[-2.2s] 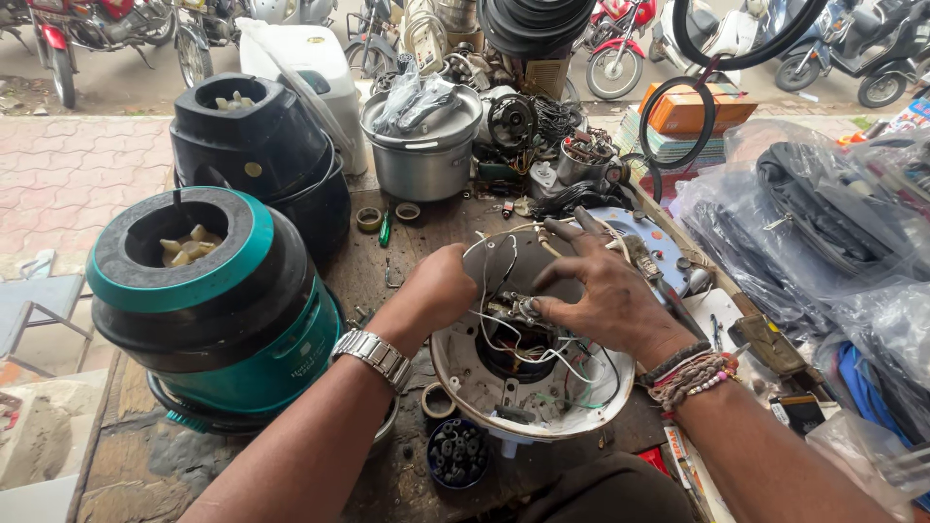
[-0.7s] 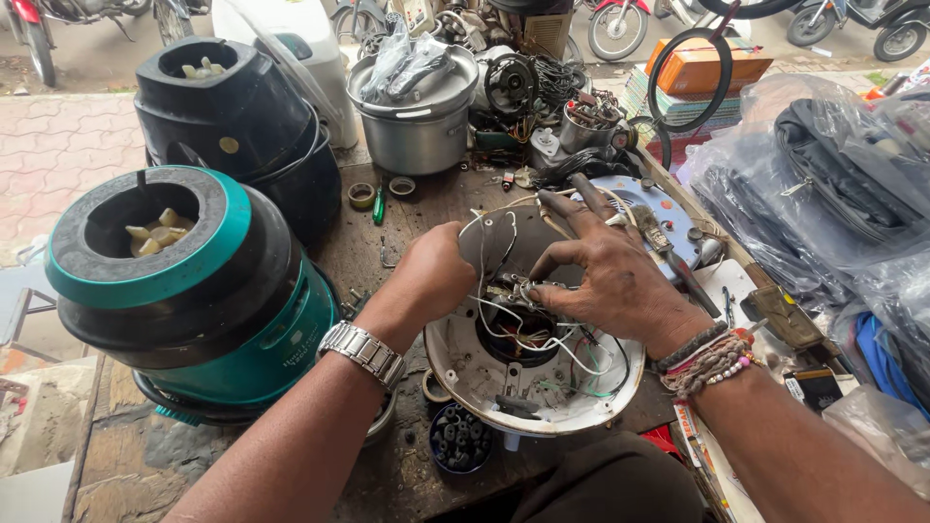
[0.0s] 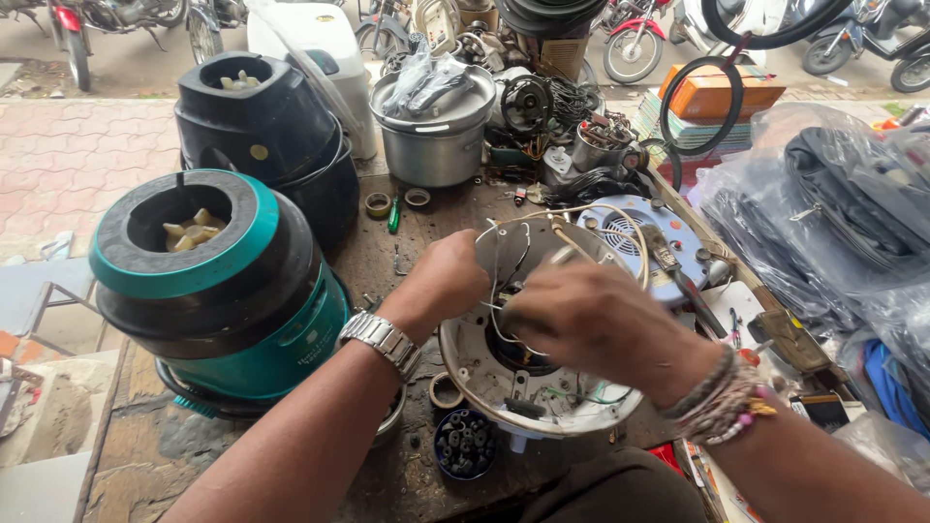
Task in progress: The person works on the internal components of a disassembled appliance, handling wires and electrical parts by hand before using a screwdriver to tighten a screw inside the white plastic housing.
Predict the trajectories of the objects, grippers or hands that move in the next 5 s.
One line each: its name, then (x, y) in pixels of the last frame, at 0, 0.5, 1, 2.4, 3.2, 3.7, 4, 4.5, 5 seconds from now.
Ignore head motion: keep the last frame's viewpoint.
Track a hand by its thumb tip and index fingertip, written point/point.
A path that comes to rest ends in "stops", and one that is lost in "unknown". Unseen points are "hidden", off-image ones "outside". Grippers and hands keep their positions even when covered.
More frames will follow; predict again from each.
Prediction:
left hand: (472, 273)/(477, 252) (470, 254)/(467, 251) (468, 256)/(463, 252) (469, 258)/(466, 252) (464, 260)/(464, 254) (469, 262)/(473, 251) stops
right hand: (523, 332)/(527, 322) (475, 343)/(485, 346) (475, 343)/(481, 350) (571, 362)/(556, 353) (566, 364)/(578, 361) (542, 266)/(530, 229) (550, 297)/(544, 284) (548, 301)/(548, 286) (550, 302)/(551, 287)

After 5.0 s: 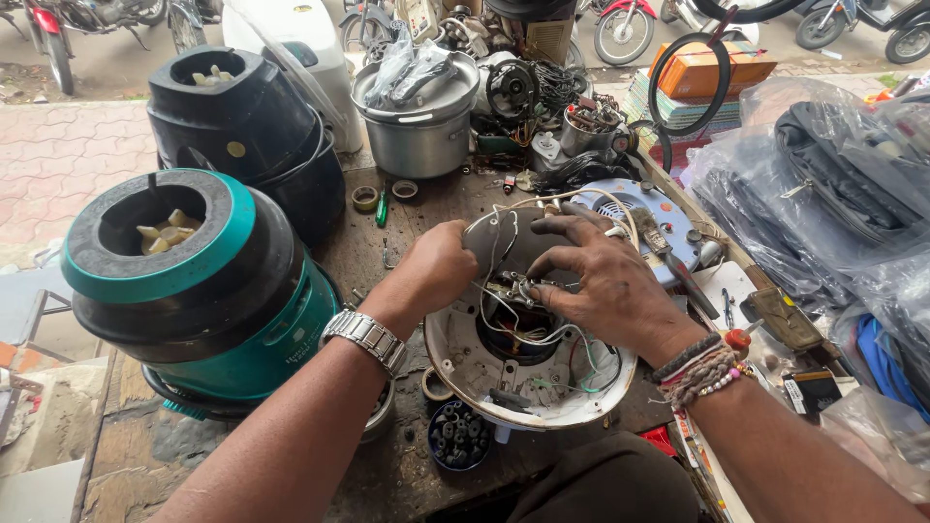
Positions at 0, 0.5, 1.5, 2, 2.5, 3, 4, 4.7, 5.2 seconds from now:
left hand: (461, 256)/(471, 246) (458, 254)/(463, 243) (464, 235)/(475, 265) (467, 245)/(477, 267) (468, 241)/(478, 254) stops
right hand: (538, 296)/(539, 281) (657, 345)/(660, 314) (625, 312)/(567, 298) (626, 309)/(571, 302) (463, 510)/(467, 478) (468, 442)/(470, 424) (591, 274)/(574, 263) (583, 278)/(568, 263) (557, 426)/(539, 397)

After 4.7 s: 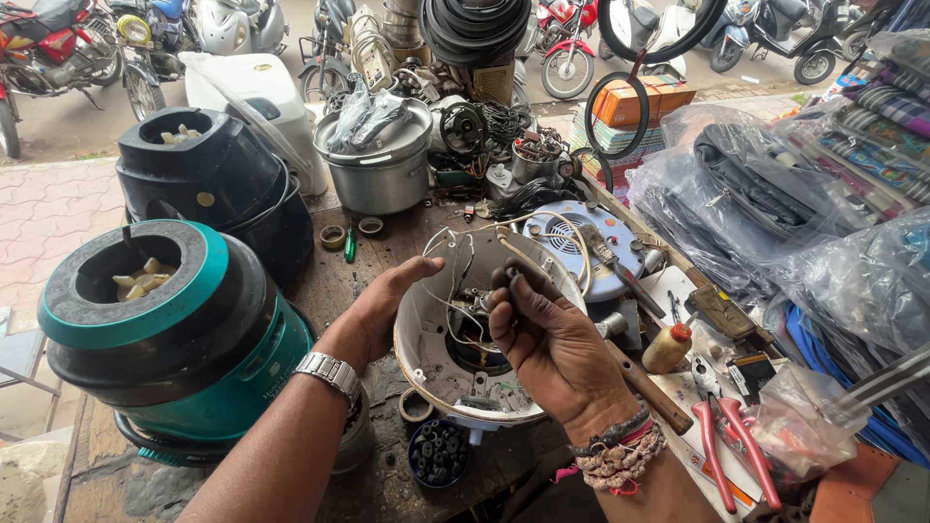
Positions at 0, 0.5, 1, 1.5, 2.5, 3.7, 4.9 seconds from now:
white plastic appliance housing with motor and wires: (487, 327) (490, 322) (489, 325) (490, 327) (469, 314) (468, 313) (474, 330)
left hand: (432, 261)/(437, 280) (431, 261)/(443, 279) (430, 258)/(438, 275) (434, 260)/(443, 270) (470, 264)/(462, 211) (464, 289)/(425, 219) (399, 275)/(385, 284)
right hand: (528, 285)/(514, 273) (507, 411)/(491, 388) (451, 451)/(460, 448) (633, 326)/(649, 320) (524, 269)/(553, 240) (513, 268)/(519, 224) (567, 320)/(579, 315)

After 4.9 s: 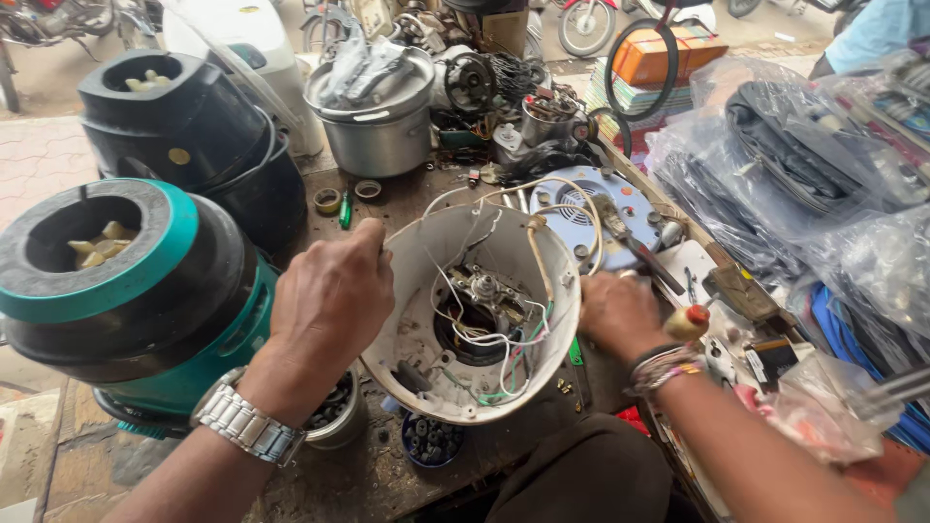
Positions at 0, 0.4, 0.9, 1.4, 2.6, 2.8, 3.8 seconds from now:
white plastic appliance housing with motor and wires: (471, 314) (474, 313) (490, 304) (481, 308) stops
black-handled screwdriver with orange collar: hidden hidden (645, 235) (575, 151) (485, 260) (471, 250) (480, 241)
left hand: (387, 252)/(372, 262) (379, 243)/(375, 246) (398, 231)/(400, 237) (400, 224)/(440, 249) (411, 220)/(439, 247) stops
right hand: (574, 301)/(587, 294) (567, 300)/(593, 281) (626, 247)/(651, 218) (543, 166)/(605, 63) (496, 298)/(494, 253) (480, 277)/(487, 230) (452, 258)/(497, 178)

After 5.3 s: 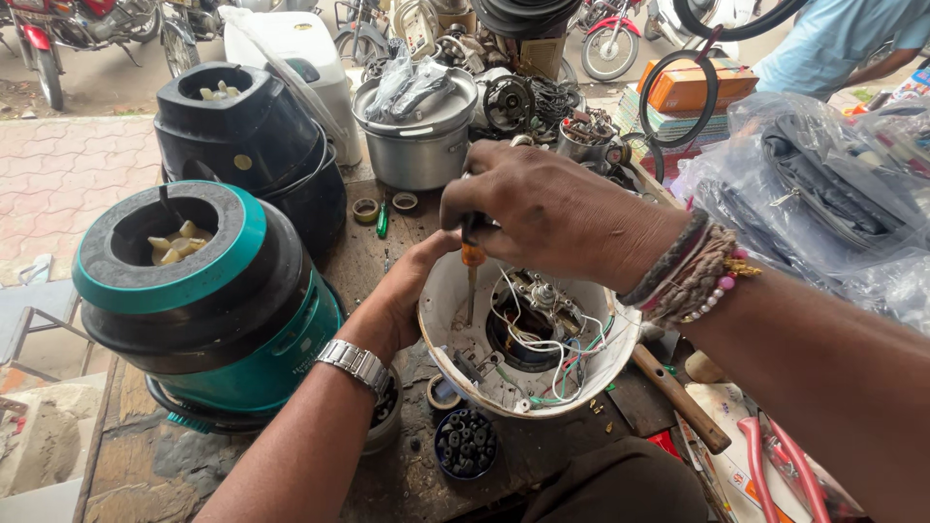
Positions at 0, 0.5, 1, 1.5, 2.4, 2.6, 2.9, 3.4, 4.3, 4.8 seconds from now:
black-handled screwdriver with orange collar: (472, 247) (462, 244) (491, 226) (486, 234) (723, 240) (675, 312) (640, 364) hidden hidden hidden
right hand: (468, 247)/(458, 218) (446, 266)/(439, 195) (465, 236)/(496, 164) (465, 253)/(467, 174) (653, 225)/(721, 147) unknown

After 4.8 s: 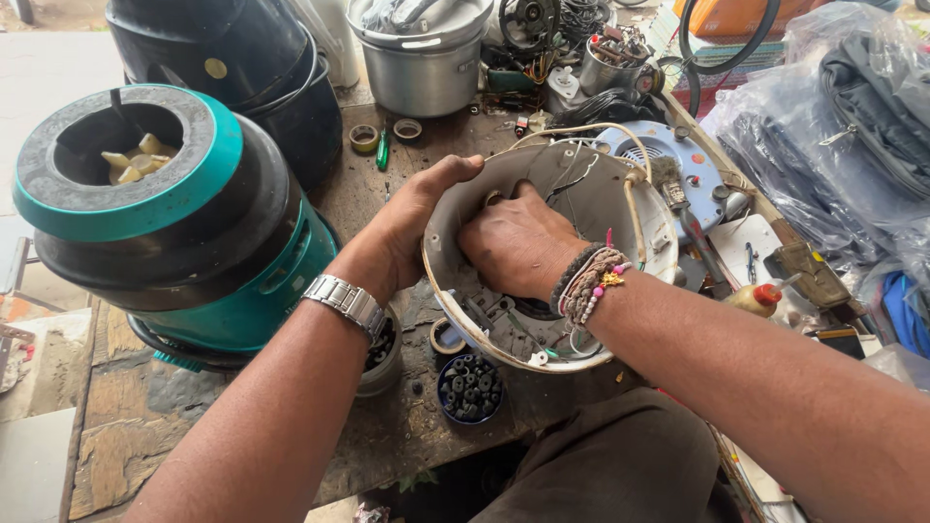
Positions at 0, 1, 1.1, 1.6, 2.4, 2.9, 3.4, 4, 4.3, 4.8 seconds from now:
right hand: (485, 258)/(485, 258) (486, 260)/(489, 258) (485, 264)/(490, 261) (484, 258)/(485, 253) (562, 206)/(572, 191) (585, 213)/(602, 208) (584, 215)/(585, 199) (571, 219)/(565, 202) (516, 247)/(494, 243) (486, 253)/(486, 253)

